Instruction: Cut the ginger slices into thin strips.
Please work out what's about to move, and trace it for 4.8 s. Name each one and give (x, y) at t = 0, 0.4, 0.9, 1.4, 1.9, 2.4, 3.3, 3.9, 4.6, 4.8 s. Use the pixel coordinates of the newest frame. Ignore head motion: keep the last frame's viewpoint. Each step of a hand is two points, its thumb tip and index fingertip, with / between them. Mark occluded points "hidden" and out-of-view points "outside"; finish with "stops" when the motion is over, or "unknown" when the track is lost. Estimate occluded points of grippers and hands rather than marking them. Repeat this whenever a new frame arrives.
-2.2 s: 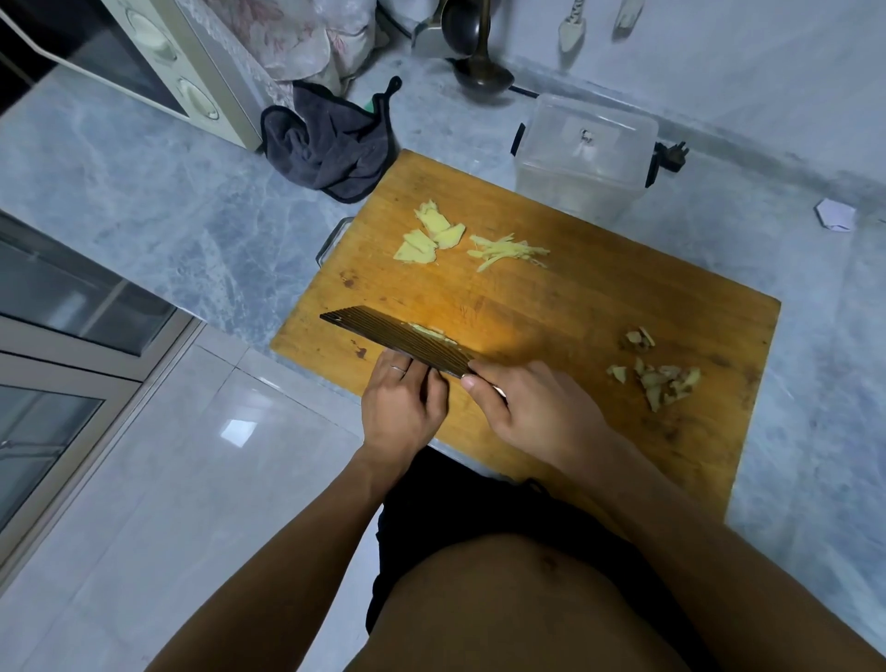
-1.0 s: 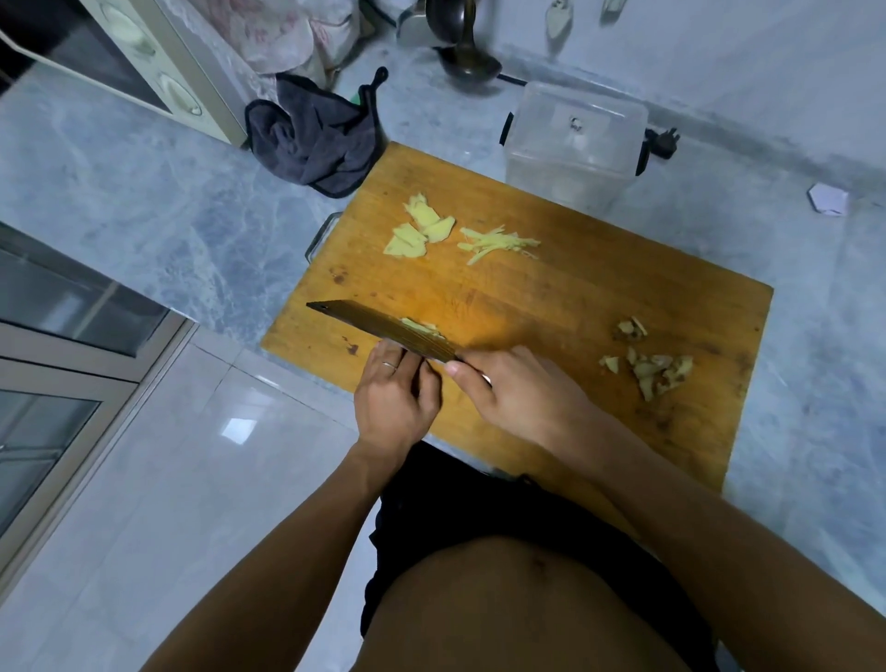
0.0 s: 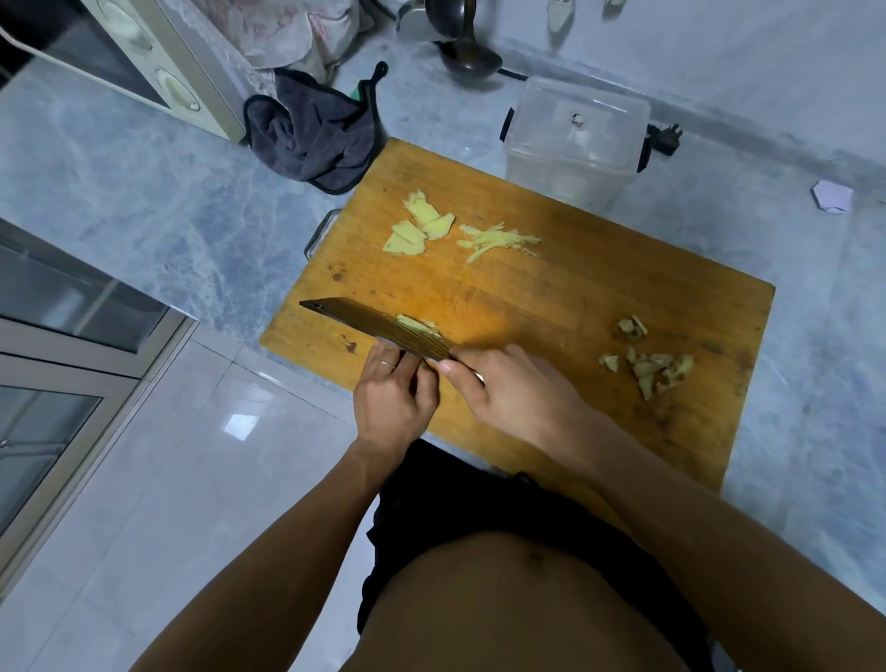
right hand: (442, 358)/(458, 375) (431, 354)/(440, 351) (452, 357)/(469, 382) (447, 359)/(456, 369) (450, 362)/(459, 361) (458, 364)/(470, 381) (452, 362)/(470, 389) (442, 352)/(454, 376) (440, 350)/(453, 372) (445, 353)/(458, 377)

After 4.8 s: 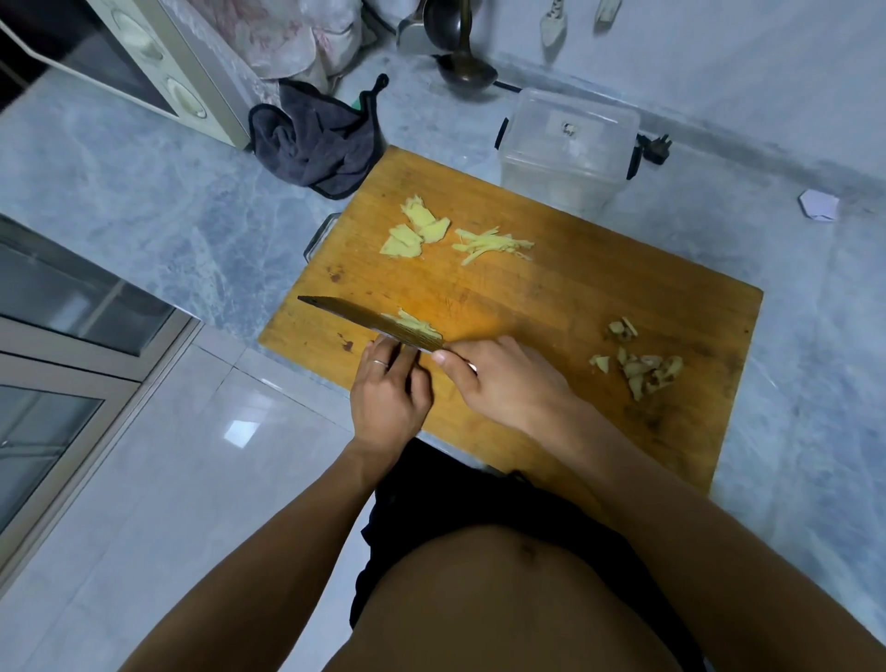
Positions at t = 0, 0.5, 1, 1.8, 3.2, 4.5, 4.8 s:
right hand: (436, 348)/(449, 373) (443, 352)/(469, 384) (447, 351)/(480, 387) (442, 355)/(461, 384) (435, 357)/(452, 377) (447, 356)/(490, 391) (432, 364)/(439, 370)

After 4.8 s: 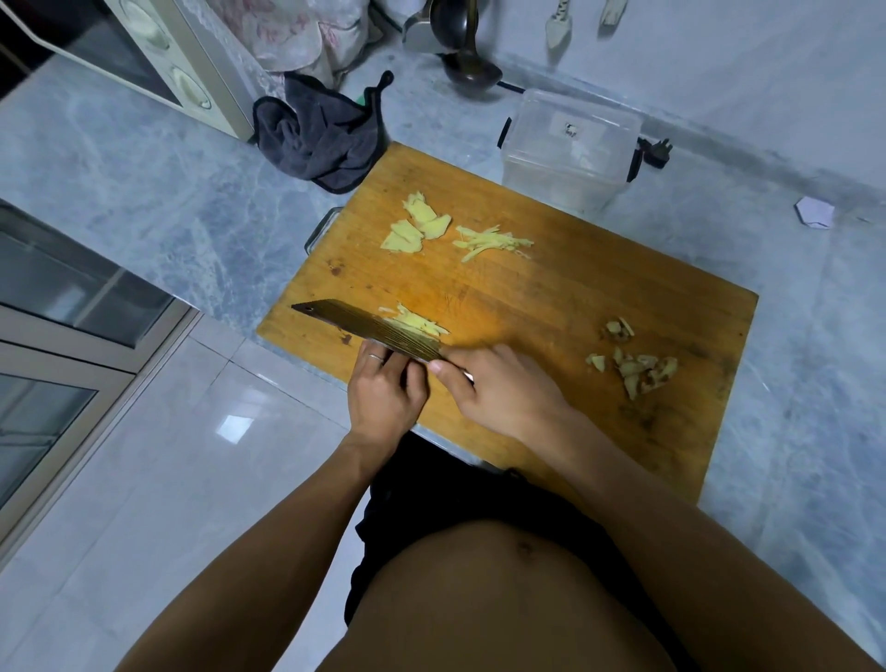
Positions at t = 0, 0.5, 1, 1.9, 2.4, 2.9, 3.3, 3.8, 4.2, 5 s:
dark patterned kitchen cleaver: (388, 334) (405, 331) (392, 333) (399, 332) (401, 333) (400, 332) (397, 330) (397, 331) (417, 324) (423, 326)
left hand: (404, 358)/(410, 359) (405, 355)/(411, 345) (404, 357)/(411, 353) (402, 357)/(409, 346) (401, 356)/(410, 346) (401, 355)/(410, 347) (401, 356)/(409, 347) (400, 356)/(407, 351) (403, 357)/(409, 343) (394, 346)/(397, 334)
right hand: (431, 358)/(438, 364) (451, 352)/(493, 390) (437, 353)/(458, 382) (447, 350)/(485, 388) (451, 352)/(492, 388) (451, 354)/(486, 389) (444, 347)/(483, 385) (443, 354)/(475, 388) (466, 351)/(506, 389) (471, 350)/(512, 388)

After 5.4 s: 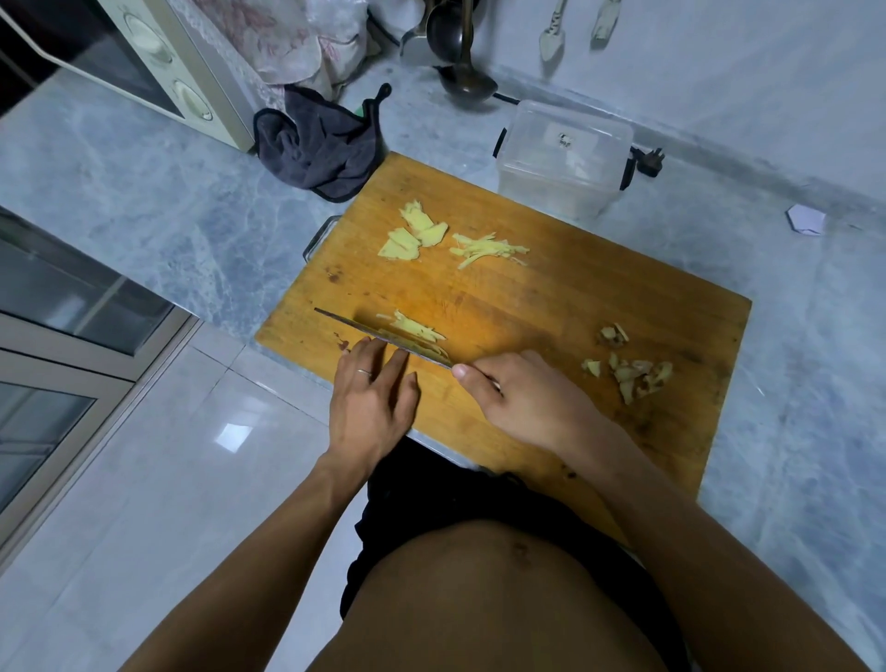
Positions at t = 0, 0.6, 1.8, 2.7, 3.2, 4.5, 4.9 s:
dark patterned kitchen cleaver: (407, 348) (406, 339) (407, 332) (408, 330) (392, 332) (448, 275) (472, 278)
left hand: (405, 374)/(400, 351) (409, 374)/(398, 347) (409, 375)/(396, 345) (410, 371)/(397, 346) (411, 368)/(396, 348) (431, 334)/(430, 325) (421, 303)/(430, 277)
right hand: (456, 364)/(498, 401) (452, 356)/(494, 395) (457, 344)/(504, 371) (457, 341)/(505, 369) (440, 345)/(484, 373) (496, 282)/(484, 324) (519, 288)/(502, 336)

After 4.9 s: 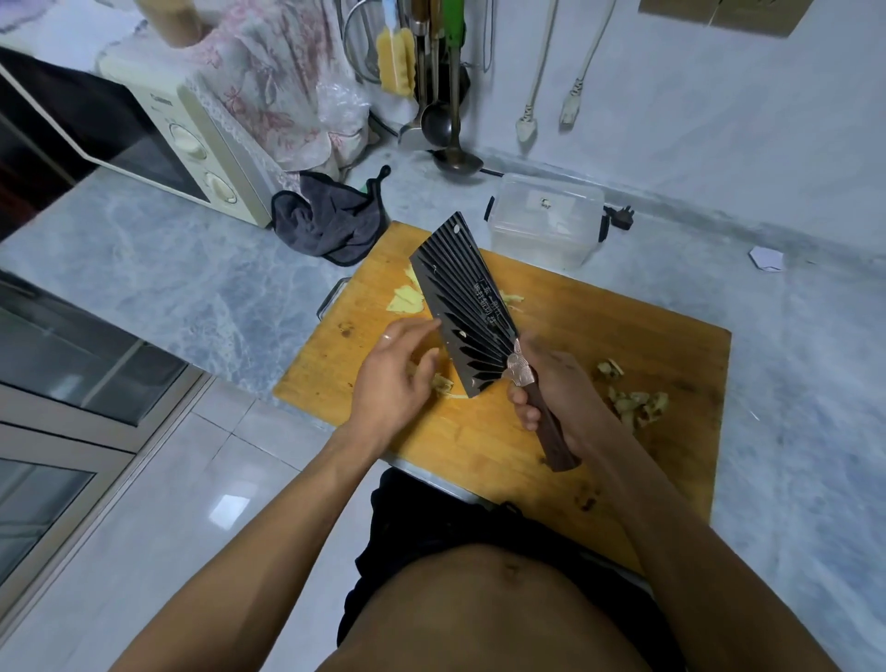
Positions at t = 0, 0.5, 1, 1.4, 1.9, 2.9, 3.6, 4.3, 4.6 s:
dark patterned kitchen cleaver: (476, 321) (489, 324) (510, 330) (547, 317) (575, 299) (566, 313) (532, 305) (510, 313) (507, 317)
bunch of thin ginger strips: (440, 384) (440, 384) (456, 381) (469, 366) (501, 291) (488, 295) stops
large ginger slice: (410, 296) (410, 296) (410, 296) (410, 296) (410, 296) (410, 296) (402, 305) (398, 340) (395, 349)
small ginger slice: (399, 306) (399, 306) (399, 306) (399, 306) (399, 306) (399, 306) (392, 314) (385, 323) (382, 327)
left hand: (430, 348)/(437, 324) (403, 391)/(403, 372) (450, 398)/(450, 374) (450, 375)/(453, 368) (489, 290)/(489, 292) (472, 329)/(468, 330) (395, 314)/(415, 296) (391, 331)/(384, 340) (381, 330)/(378, 316)
right hand: (519, 328)/(507, 373) (529, 333)/(528, 386) (548, 341)/(552, 395) (583, 330)/(571, 376) (611, 318)/(598, 363) (602, 331)/(591, 382) (567, 321)/(560, 369) (544, 324)/(546, 374) (541, 329)/(541, 378)

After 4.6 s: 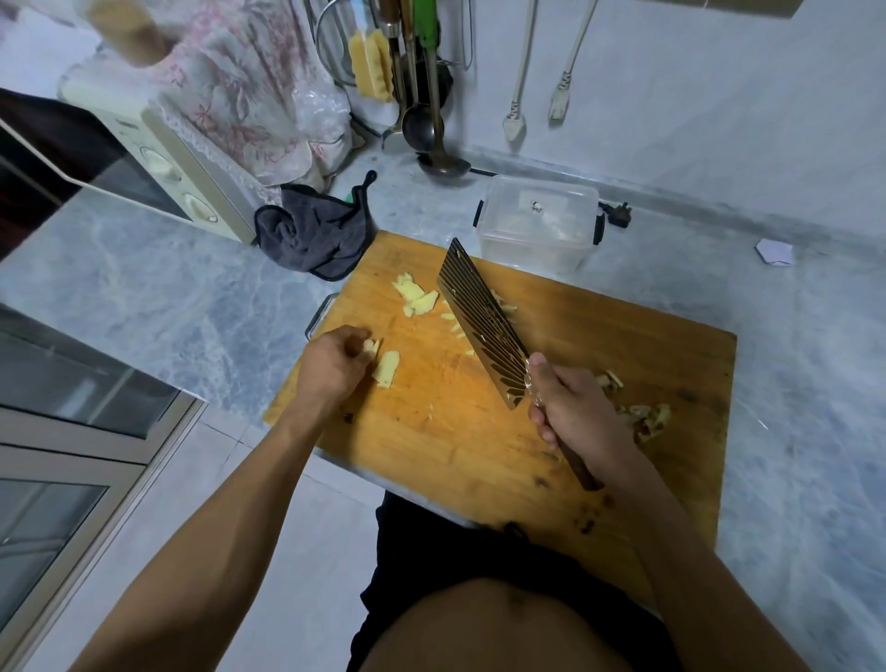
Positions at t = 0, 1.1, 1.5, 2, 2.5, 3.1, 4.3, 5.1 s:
dark patterned kitchen cleaver: (494, 341) (500, 338) (494, 342) (471, 356) (483, 355) (471, 371) (463, 411) (417, 394)
large ginger slice: (386, 369) (386, 369) (386, 369) (386, 369) (417, 399) (413, 399) (422, 405) (404, 398)
small ginger slice: (371, 346) (394, 306) (388, 319) (370, 354) (369, 353) (370, 350) (417, 398) (396, 395)
left hand: (370, 349)/(367, 335) (387, 308)/(389, 292) (378, 326)/(382, 311) (357, 380)/(364, 360) (402, 404)/(406, 403) (373, 355)/(364, 352) (419, 410)/(414, 416) (406, 423)/(413, 403)
right hand: (530, 353)/(532, 404) (535, 352)/(532, 399) (528, 356)/(531, 405) (504, 369)/(511, 415) (518, 369)/(523, 418) (504, 384)/(517, 434) (495, 416)/(528, 457) (463, 407)/(502, 433)

